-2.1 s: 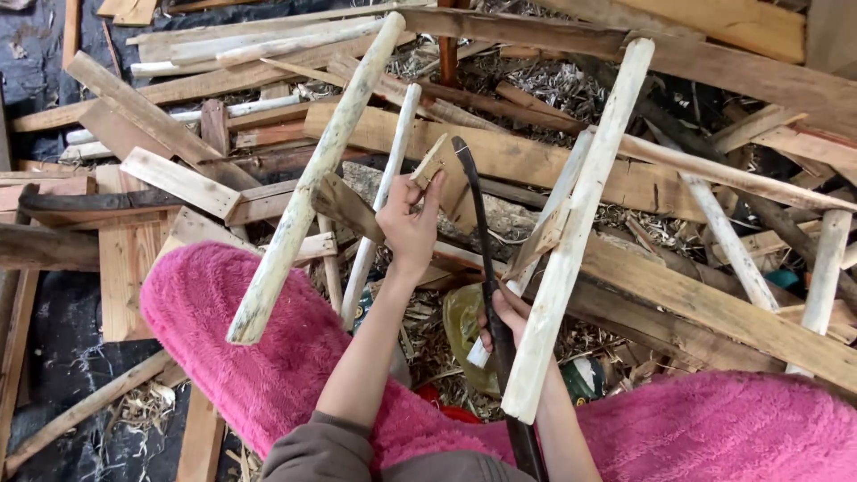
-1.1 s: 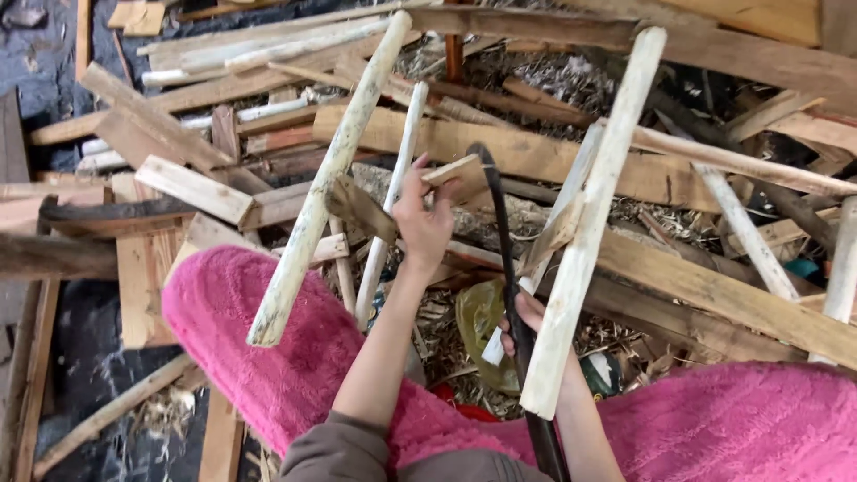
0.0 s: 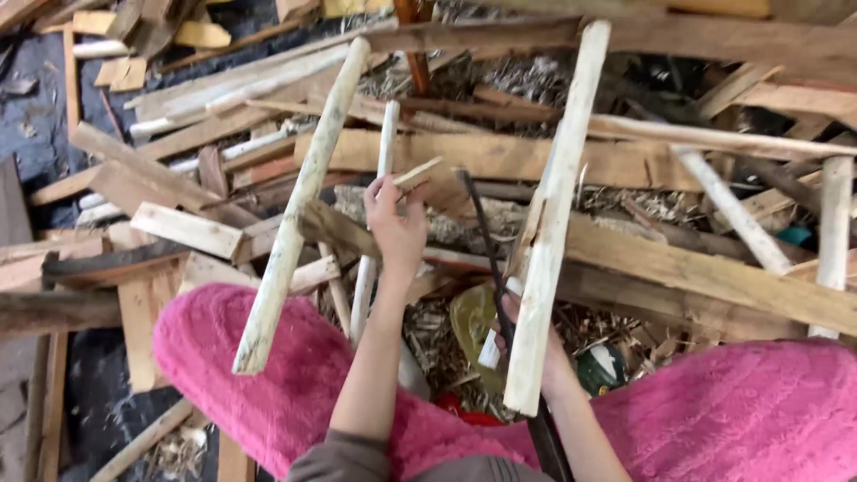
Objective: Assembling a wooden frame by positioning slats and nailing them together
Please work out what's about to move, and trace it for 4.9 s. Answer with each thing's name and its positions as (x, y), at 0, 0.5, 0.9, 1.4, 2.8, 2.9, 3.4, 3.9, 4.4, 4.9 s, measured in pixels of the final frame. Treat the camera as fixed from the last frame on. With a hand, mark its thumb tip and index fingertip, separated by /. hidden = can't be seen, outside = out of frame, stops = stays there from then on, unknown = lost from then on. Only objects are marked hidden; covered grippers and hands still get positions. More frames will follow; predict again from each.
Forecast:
short flat wooden slat: (434, 189) (412, 179) (436, 177) (411, 175) (427, 176) (423, 176) (422, 175) (358, 183) (343, 197) (346, 201)
long black hooked machete: (503, 301) (510, 290) (504, 288) (493, 296) (495, 296) (493, 291) (488, 291) (499, 290) (461, 303) (463, 310)
left hand: (424, 188)/(413, 195) (408, 182)/(399, 182) (429, 175)/(413, 186) (404, 169)/(388, 174) (425, 176)/(422, 163) (414, 184)/(412, 172) (411, 194)/(409, 175) (342, 190)/(337, 184) (337, 204)/(328, 195) (339, 204)/(332, 198)
right hand: (508, 294)/(501, 301) (515, 295)/(515, 299) (510, 290)/(502, 283) (494, 289)/(489, 282) (492, 287)/(501, 276) (494, 289)/(502, 278) (486, 293)/(497, 282) (501, 290)/(505, 279) (465, 305)/(464, 285) (461, 315)/(459, 293)

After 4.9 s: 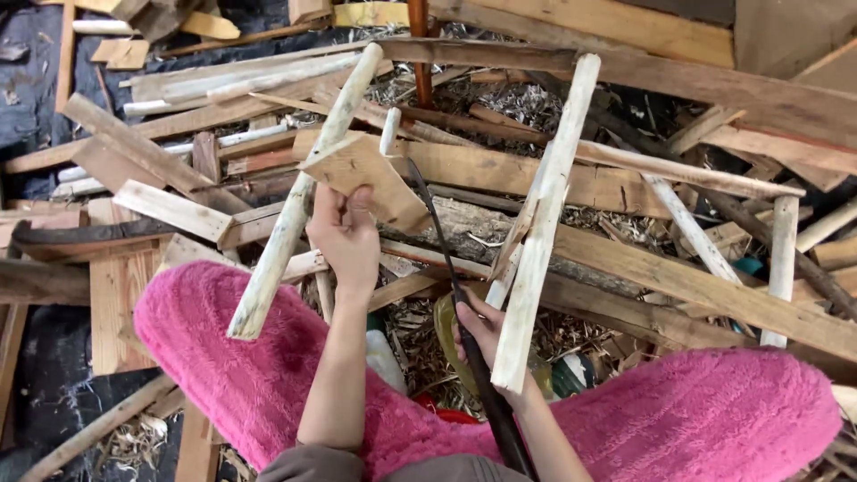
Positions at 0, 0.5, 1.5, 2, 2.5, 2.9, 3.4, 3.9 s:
short flat wooden slat: (371, 181) (357, 186) (416, 235) (418, 242) (442, 260) (438, 250) (413, 234) (449, 253)
long black hooked machete: (462, 301) (478, 299) stops
left hand: (364, 183)/(358, 177) (345, 184)/(340, 180) (398, 181)/(398, 176) (396, 180)/(401, 178) (444, 198)/(451, 186) (433, 186)/(442, 177) (405, 178)/(409, 177) (419, 220)/(424, 212)
right hand: (460, 306)/(458, 287) (477, 300)/(475, 287) (463, 304)/(459, 307) (477, 308)/(459, 312) (437, 329)/(431, 346) (446, 333)/(447, 346) (433, 344)/(443, 308) (472, 295)/(459, 297)

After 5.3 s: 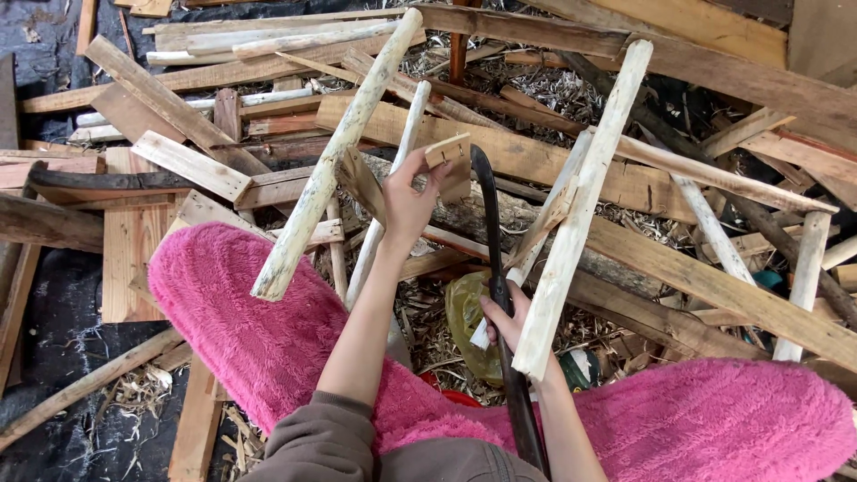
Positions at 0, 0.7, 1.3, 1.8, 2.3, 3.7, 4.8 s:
short flat wooden slat: (451, 166) (452, 165) (443, 155) (440, 147) (449, 145) (459, 146) (455, 151)
long black hooked machete: (499, 288) (499, 289) (491, 279) (493, 264) (486, 267) (500, 267) (491, 269)
left hand: (448, 162)/(443, 147) (438, 149)/(437, 117) (438, 144)/(432, 149) (432, 138)/(430, 138) (445, 143)/(438, 143) (446, 133)/(442, 145) (449, 145)/(451, 141)
right hand: (481, 297)/(483, 294) (485, 300)/(486, 287) (492, 292)/(488, 269) (490, 274)/(476, 280) (484, 280)/(484, 260) (493, 281)/(498, 257) (476, 289)/(478, 294)

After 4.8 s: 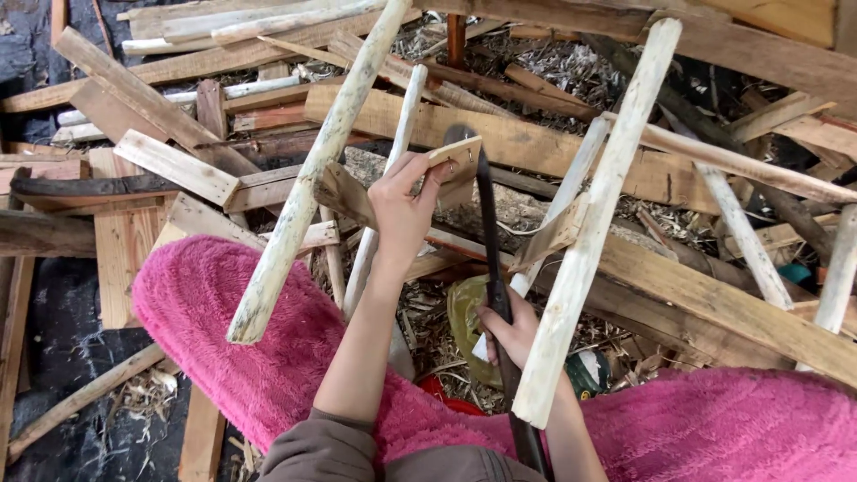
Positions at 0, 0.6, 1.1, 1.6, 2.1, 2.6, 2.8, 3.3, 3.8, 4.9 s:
long black hooked machete: (498, 292) (494, 288) (503, 287) (510, 286) (514, 283) (502, 284) (517, 285) (503, 288) (521, 295) (505, 302)
right hand: (482, 310)/(484, 314) (481, 298)/(482, 305) (491, 303)/(493, 309) (493, 301)/(497, 314) (512, 298)/(500, 301) (517, 286)/(493, 306) (533, 298)/(495, 270) (511, 283)/(497, 305) (535, 315)/(502, 270) (512, 326)/(490, 283)

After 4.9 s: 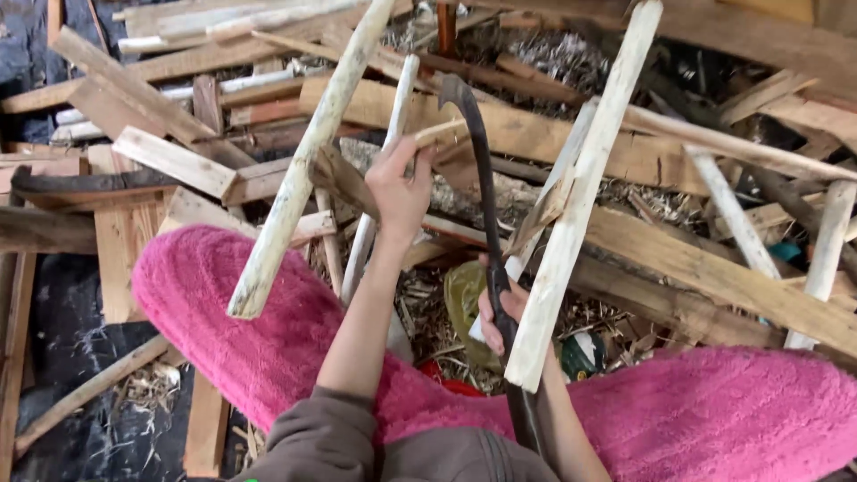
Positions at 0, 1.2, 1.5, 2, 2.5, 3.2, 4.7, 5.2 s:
short flat wooden slat: (449, 150) (452, 151) (449, 151) (452, 150) (455, 149) (466, 156) (458, 149) (455, 148)
left hand: (436, 139)/(441, 139) (438, 139)/(438, 149) (431, 139)/(436, 146) (427, 139)/(431, 145) (443, 139)/(436, 151) (459, 147)/(443, 157) (441, 141)/(435, 153) (441, 140)/(429, 151)
right hand: (504, 296)/(483, 258) (502, 285)/(486, 307) (496, 291)/(489, 264) (503, 293)/(490, 272) (508, 273)/(490, 302) (500, 278)/(490, 254) (478, 296)/(489, 287) (476, 292)/(486, 278)

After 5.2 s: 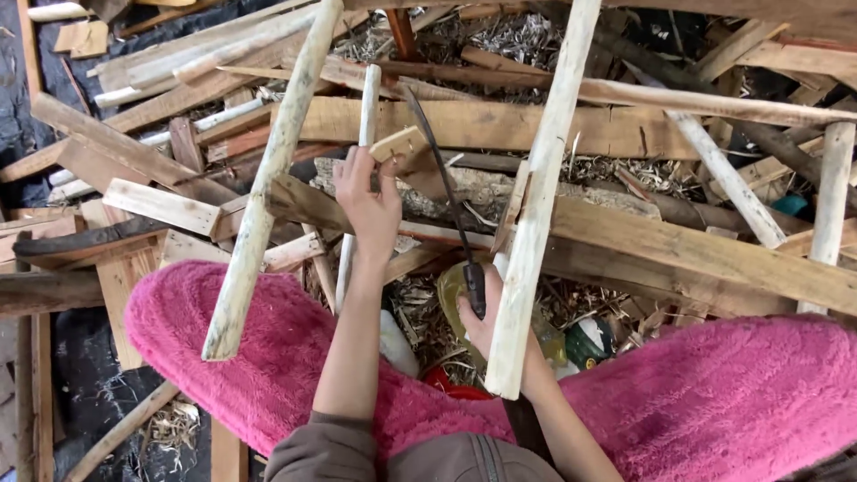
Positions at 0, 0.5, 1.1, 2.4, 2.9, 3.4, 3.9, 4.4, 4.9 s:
short flat wooden slat: (412, 159) (411, 159) (424, 146) (431, 135) (411, 143) (409, 140) (397, 134) (388, 132) (382, 135)
long black hooked machete: (474, 274) (477, 276) (472, 277) (490, 267) (474, 267) (478, 270) (479, 269) (474, 263) (478, 271)
left hand: (396, 154)/(388, 166) (393, 156)/(390, 164) (406, 167)/(409, 158) (419, 160)/(418, 148) (401, 166)/(401, 161) (397, 162)/(398, 155) (398, 144)/(392, 150) (392, 142)/(381, 160) (389, 139)/(377, 153)
right hand: (461, 297)/(470, 282) (472, 285)/(473, 285) (457, 293)/(459, 284) (475, 288)/(482, 292) (461, 284)/(469, 298) (465, 288)/(472, 300) (469, 289)/(481, 296) (458, 283)/(473, 301) (462, 286)/(475, 301)

